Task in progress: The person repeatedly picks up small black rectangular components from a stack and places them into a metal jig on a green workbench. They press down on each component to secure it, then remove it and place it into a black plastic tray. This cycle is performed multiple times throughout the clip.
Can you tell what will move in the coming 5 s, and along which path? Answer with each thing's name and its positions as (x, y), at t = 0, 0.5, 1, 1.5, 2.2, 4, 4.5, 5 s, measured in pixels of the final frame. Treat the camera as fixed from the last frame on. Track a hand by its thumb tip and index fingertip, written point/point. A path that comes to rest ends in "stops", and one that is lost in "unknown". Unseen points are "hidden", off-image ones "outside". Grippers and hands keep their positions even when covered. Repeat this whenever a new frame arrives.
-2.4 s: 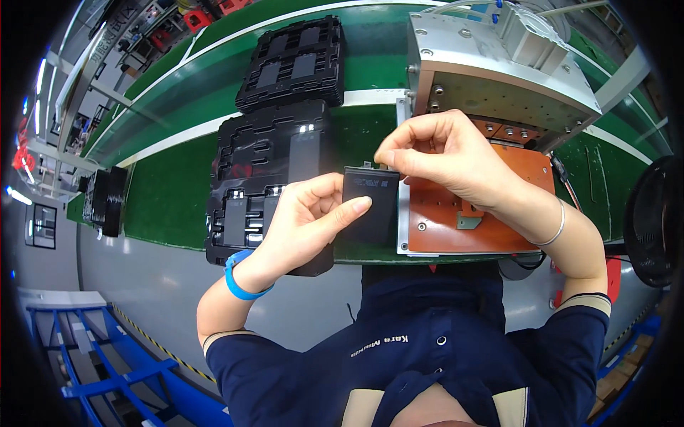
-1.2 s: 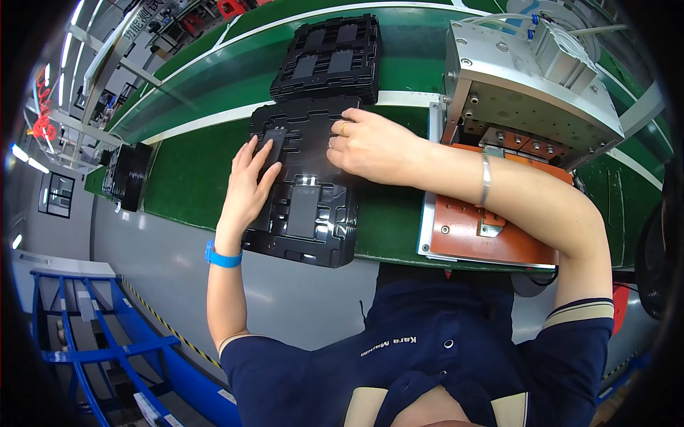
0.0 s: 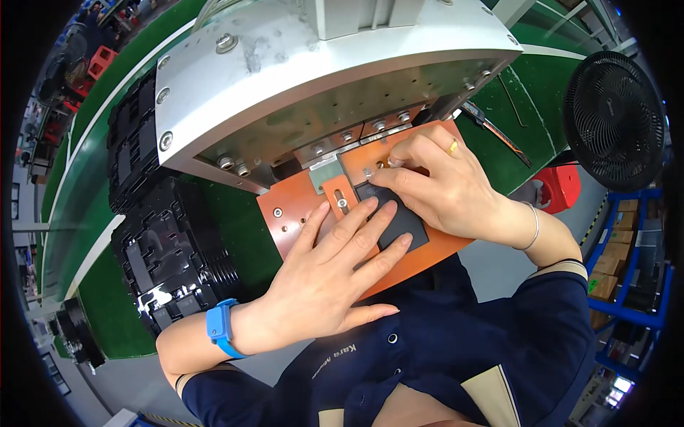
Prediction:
black rectangular battery cell: (391, 217) (390, 213) (391, 214) (391, 212) (373, 184) (382, 182) (359, 222) (144, 243)
left hand: (390, 314)/(404, 243) (390, 314)/(405, 243) (390, 314)/(403, 245) (390, 313)/(401, 244) (388, 315)/(387, 230) (379, 292)/(383, 229) (359, 237)/(353, 224) (146, 239)/(137, 226)
right hand: (397, 186)/(385, 173) (402, 186)/(396, 176) (406, 181)/(395, 167) (401, 190)/(371, 180) (404, 231)/(399, 199) (421, 190)/(409, 147) (389, 237)/(397, 207) (334, 304)/(323, 287)

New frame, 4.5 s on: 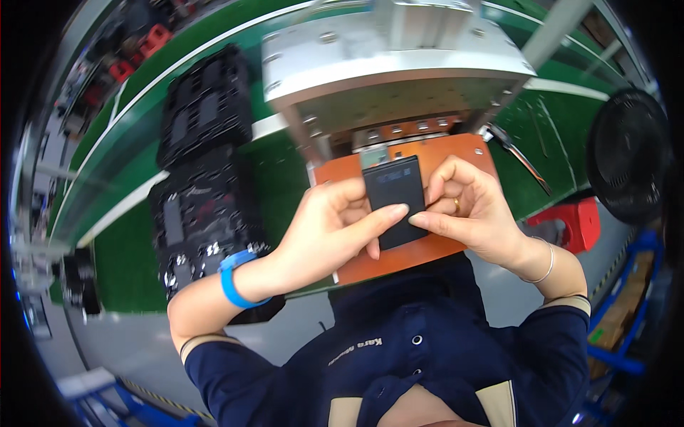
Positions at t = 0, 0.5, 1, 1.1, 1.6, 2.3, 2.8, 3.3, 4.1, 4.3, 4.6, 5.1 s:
black rectangular battery cell: (397, 203) (187, 198) (203, 210) stops
black rectangular battery cell: (217, 274) (217, 274) (217, 274) (217, 274) (223, 280) (267, 283) (470, 199) (461, 194) (431, 206) stops
left hand: (396, 213)/(390, 207) (188, 196)/(181, 184) (173, 252)/(164, 252) (176, 243)/(166, 236) (165, 227)/(157, 206) (190, 242)/(181, 232) (197, 201)/(199, 178) (188, 283)/(171, 289) (197, 193)/(198, 185) (197, 194)/(198, 183) (181, 198)/(173, 182) (194, 285)/(177, 293)
right hand: (419, 220)/(430, 195) (362, 272)/(357, 253) (238, 257)/(235, 253) (233, 262)/(229, 259) (228, 264)/(225, 257) (299, 255)/(275, 252) (495, 184)/(476, 174) (488, 177)/(468, 166) (473, 196)/(460, 186) (473, 197)/(461, 188) (472, 196)/(460, 186) (454, 232)/(449, 211)

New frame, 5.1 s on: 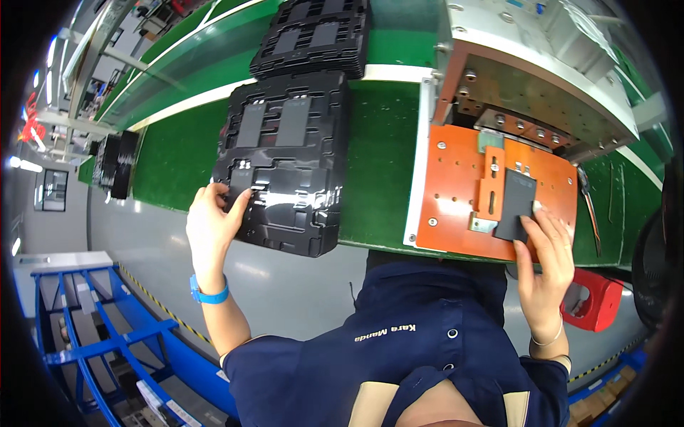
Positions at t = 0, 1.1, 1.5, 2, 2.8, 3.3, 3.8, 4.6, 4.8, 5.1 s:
black rectangular battery cell: (517, 206) (516, 210) (512, 208) (511, 209) (509, 211) (510, 179) stops
black rectangular battery cell: (239, 190) (325, 88) stops
left hand: (247, 195)/(224, 197) (317, 78)/(291, 91) (454, 292)/(498, 241) (456, 295)/(499, 243) (454, 290)/(494, 235) (467, 263)/(495, 204) (466, 266)/(492, 216) (466, 259)/(496, 212) stops
right hand: (525, 241)/(530, 219) (520, 192)/(521, 169) (517, 195)/(519, 174) (523, 193)/(524, 175) (510, 257)/(523, 218) (509, 224)/(519, 196) (505, 223)/(518, 194) (505, 219)/(518, 193) (505, 219)/(519, 190) (528, 226)/(536, 168)

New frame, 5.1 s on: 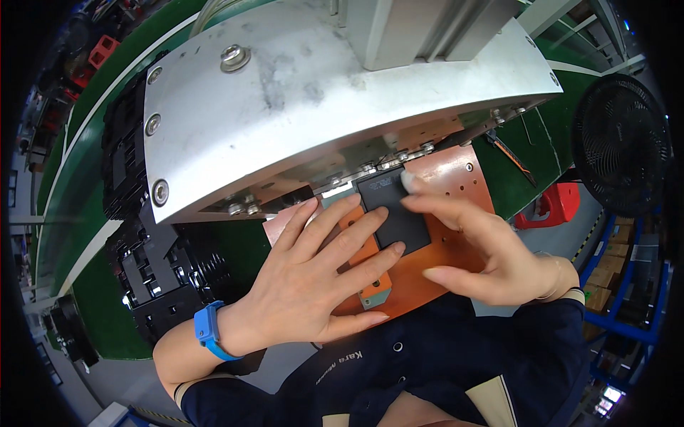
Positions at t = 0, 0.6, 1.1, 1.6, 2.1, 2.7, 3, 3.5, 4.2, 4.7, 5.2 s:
black rectangular battery cell: (393, 211) (414, 224) (137, 344) (166, 349) (163, 343) stops
black rectangular battery cell: (159, 239) (159, 239) (159, 239) (165, 214) (238, 223) (418, 236) (401, 232) (401, 235) (400, 235) (391, 210) (391, 210)
left hand: (381, 316)/(393, 254) (349, 285)/(344, 249) (139, 334)/(129, 319) (165, 336)/(153, 324) (169, 339)/(153, 323) (298, 361)/(255, 313) (393, 330)/(405, 269) (394, 335)/(407, 272) (391, 337)/(403, 270) (394, 332)/(398, 253) (392, 332)/(395, 260)
right hand: (432, 266)/(414, 198) (433, 229)/(451, 203) (300, 298)/(277, 286) (179, 223)/(158, 216) (176, 243)/(171, 230) (451, 239)/(435, 233) (431, 223)/(418, 212) (409, 211)/(392, 182) (416, 231)/(399, 199) (416, 254)/(411, 220) (413, 257)/(411, 224)

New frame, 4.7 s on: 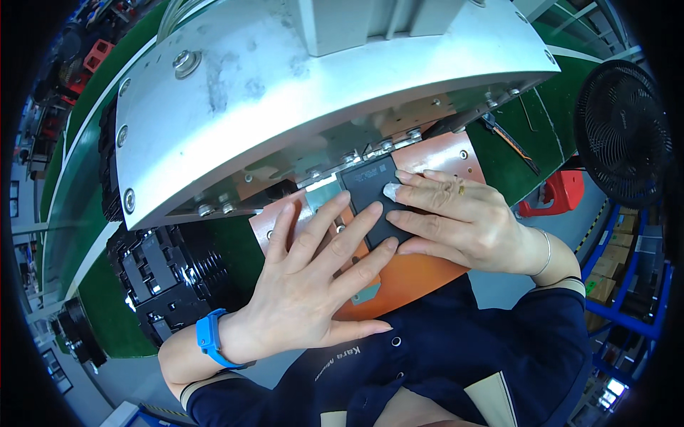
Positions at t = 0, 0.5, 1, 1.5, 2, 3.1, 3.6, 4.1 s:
black rectangular battery cell: (379, 203) (379, 203) (379, 202) (379, 201) (386, 208) (192, 329) stops
left hand: (387, 328)/(389, 247) (385, 328)/(386, 254) (383, 325)/(385, 253) (379, 313)/(387, 244) (380, 307)/(373, 260) (185, 326)/(170, 305) (187, 325)/(171, 315) (187, 323)/(177, 307)
right hand: (408, 248)/(402, 213) (405, 250)/(402, 216) (404, 249)/(400, 215) (401, 247)/(393, 218) (411, 207)/(414, 176) (563, 110)/(567, 71) (582, 104)/(585, 67) unknown

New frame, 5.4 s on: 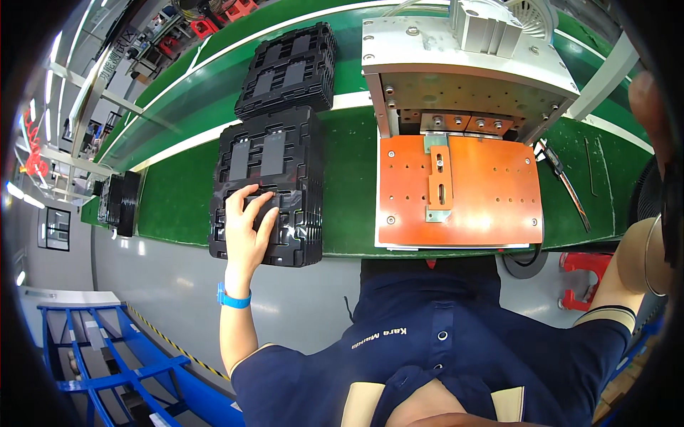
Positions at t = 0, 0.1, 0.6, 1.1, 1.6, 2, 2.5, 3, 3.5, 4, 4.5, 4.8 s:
black rectangular battery cell: (239, 160) (239, 160) (239, 160) (239, 160) (239, 160) (239, 160) (234, 157) (228, 67) (275, 53) stops
black rectangular battery cell: (274, 154) (274, 154) (274, 154) (274, 154) (274, 154) (274, 154) (271, 152) (269, 59) (303, 43) stops
black rectangular battery cell: (234, 215) (234, 215) (234, 215) (234, 215) (234, 215) (234, 215) (227, 218) (217, 122) (265, 82) stops
black rectangular battery cell: (267, 219) (267, 219) (267, 219) (267, 219) (267, 219) (267, 219) (266, 219) (261, 114) (296, 72) stops
black plastic tray: (260, 186) (260, 186) (260, 186) (260, 186) (260, 186) (266, 186) (258, 186) (249, 90) (293, 64) (281, 63) stops
left hand: (274, 212)/(268, 196) (275, 211)/(270, 195) (274, 211)/(269, 195) (273, 211)/(267, 195) (263, 208)/(256, 191) (215, 219)/(207, 215) (207, 214)/(207, 214) (194, 124)/(195, 116) (248, 87)/(239, 87) (240, 109)/(229, 119) (255, 156)/(231, 168) (256, 156)/(235, 169)

